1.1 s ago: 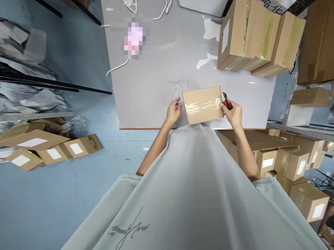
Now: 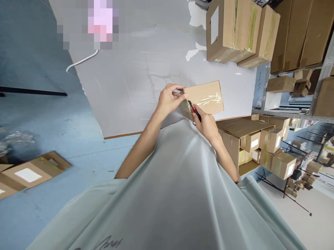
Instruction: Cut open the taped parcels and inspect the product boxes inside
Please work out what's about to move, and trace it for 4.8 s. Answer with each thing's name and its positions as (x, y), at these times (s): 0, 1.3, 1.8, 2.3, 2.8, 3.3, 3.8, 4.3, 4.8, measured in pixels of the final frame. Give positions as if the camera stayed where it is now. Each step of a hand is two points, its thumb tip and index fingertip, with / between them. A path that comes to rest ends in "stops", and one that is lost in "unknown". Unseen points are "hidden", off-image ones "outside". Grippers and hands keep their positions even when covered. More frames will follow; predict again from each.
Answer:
red and black utility knife: (196, 112) (208, 115) (229, 105) (225, 99) (224, 101) (225, 104) (222, 100) (224, 101) (224, 105)
left hand: (185, 96)/(184, 89) (186, 93)/(184, 86) (219, 104)/(220, 98) (218, 103)/(218, 98) (217, 103)/(219, 98) (217, 103)/(219, 98) (215, 103)/(218, 99) stops
right hand: (195, 114)/(193, 104) (207, 117)/(205, 109) (226, 107)/(224, 99) (220, 103)/(220, 95) (221, 105)/(220, 99) (223, 108)/(223, 100) (219, 104)/(221, 96) (221, 104)/(221, 98) (225, 112)/(222, 108)

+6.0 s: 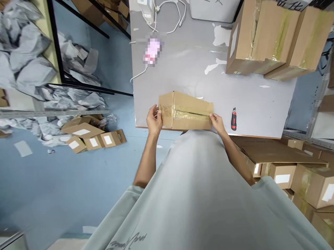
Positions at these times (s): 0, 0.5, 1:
small taped cardboard box: (186, 112) (204, 108) (204, 108)
left hand: (162, 107)/(159, 105) (183, 106)/(184, 105) (188, 108)/(187, 108)
right hand: (209, 112)/(207, 117) (223, 114)/(225, 109) unknown

